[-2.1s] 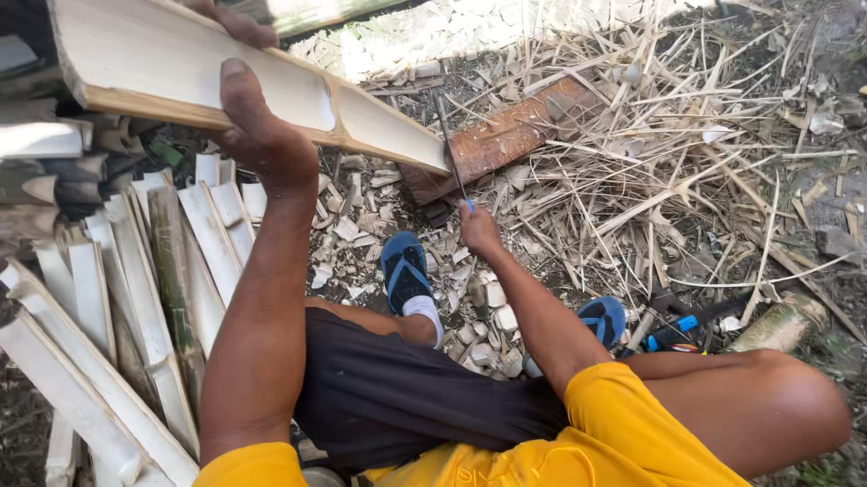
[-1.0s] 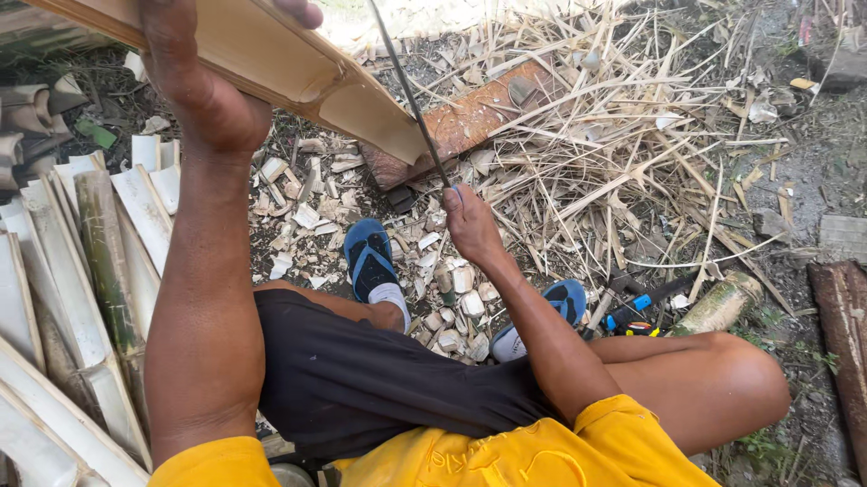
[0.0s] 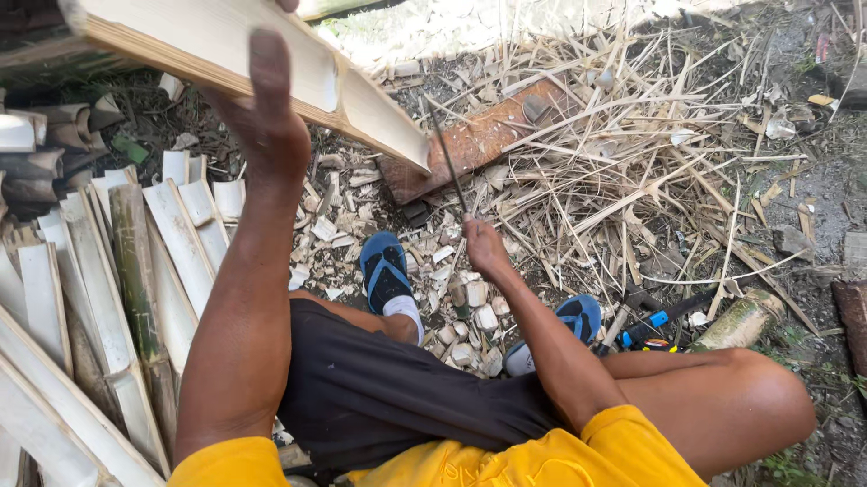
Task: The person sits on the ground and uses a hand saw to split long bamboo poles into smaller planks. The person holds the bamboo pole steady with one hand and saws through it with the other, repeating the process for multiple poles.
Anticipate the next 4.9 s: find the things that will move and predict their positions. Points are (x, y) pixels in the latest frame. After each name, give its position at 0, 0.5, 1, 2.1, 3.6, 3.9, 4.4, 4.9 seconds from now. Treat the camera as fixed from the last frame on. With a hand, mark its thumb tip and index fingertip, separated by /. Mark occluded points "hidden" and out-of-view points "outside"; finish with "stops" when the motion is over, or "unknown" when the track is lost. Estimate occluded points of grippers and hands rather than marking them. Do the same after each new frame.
blue-handled machete: (447, 162) (404, 125) (407, 145) (408, 121) (435, 162) (448, 176) (472, 190) (480, 115)
wide split bamboo plank: (278, 74) (286, 93) (279, 105) (336, 61) (341, 83) (359, 73) (339, 85) (320, 109)
left hand: (283, 52)/(252, 10) (297, 93)/(142, 77) (292, 94)/(167, 37) (365, 88)/(221, 19) (337, 62)/(230, 18) (377, 67)/(277, 9) (377, 97)/(343, 51) (389, 138)/(357, 96)
right hand: (466, 216)/(470, 237) (424, 192)/(433, 210) (440, 200)/(438, 219) (437, 201)/(437, 213) (450, 215)/(452, 231) (465, 233)/(464, 249) (476, 255)/(479, 251) (486, 177)/(489, 163)

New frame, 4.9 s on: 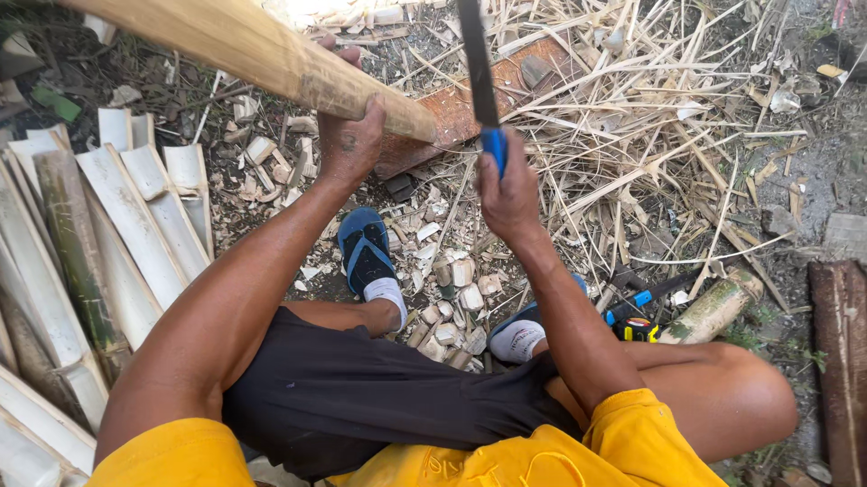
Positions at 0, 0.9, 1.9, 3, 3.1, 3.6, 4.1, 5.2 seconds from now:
blue-handled machete: (481, 81) outside (425, 75) (431, 94) (431, 82) (433, 120) (351, 186) (326, 200)
wide split bamboo plank: (291, 65) (277, 62) (278, 59) (296, 51) (285, 55) (268, 73) (124, 208) (84, 312)
split bamboo plank: (135, 230) (135, 230) (135, 230) (135, 230) (135, 230) (135, 230) (135, 230) (150, 323)
left hand: (374, 103)/(337, 50) (375, 107)/(339, 53) (382, 103)/(343, 49) (390, 104)/(350, 49) (386, 104)/(352, 50) (363, 115)/(348, 100) (276, 235)/(256, 230) (256, 294)/(222, 288)
right hand: (484, 154)/(488, 137) (507, 66)/(520, 42) (454, 150)/(461, 144) (450, 160)/(463, 157) (454, 161)/(467, 155) (460, 193)/(470, 188) (402, 235)/(412, 223) (406, 248)/(400, 232)

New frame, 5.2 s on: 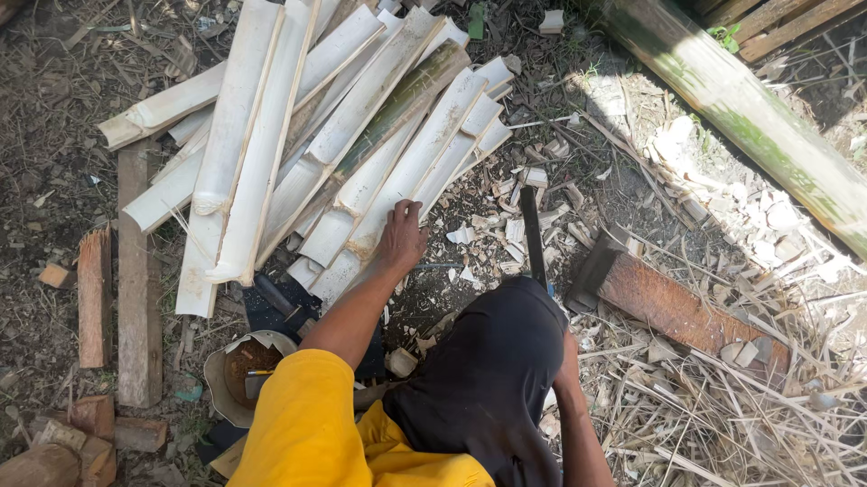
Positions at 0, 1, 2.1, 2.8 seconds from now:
blue-handled machete: (534, 243) (635, 346) (766, 414) outside
split bamboo plank: (404, 183) (569, 119) outside outside
left hand: (425, 231)/(418, 203) (555, 173)/(520, 110) outside outside
right hand: (538, 332)/(543, 317) (592, 384)/(587, 394) (683, 462)/(690, 457) outside

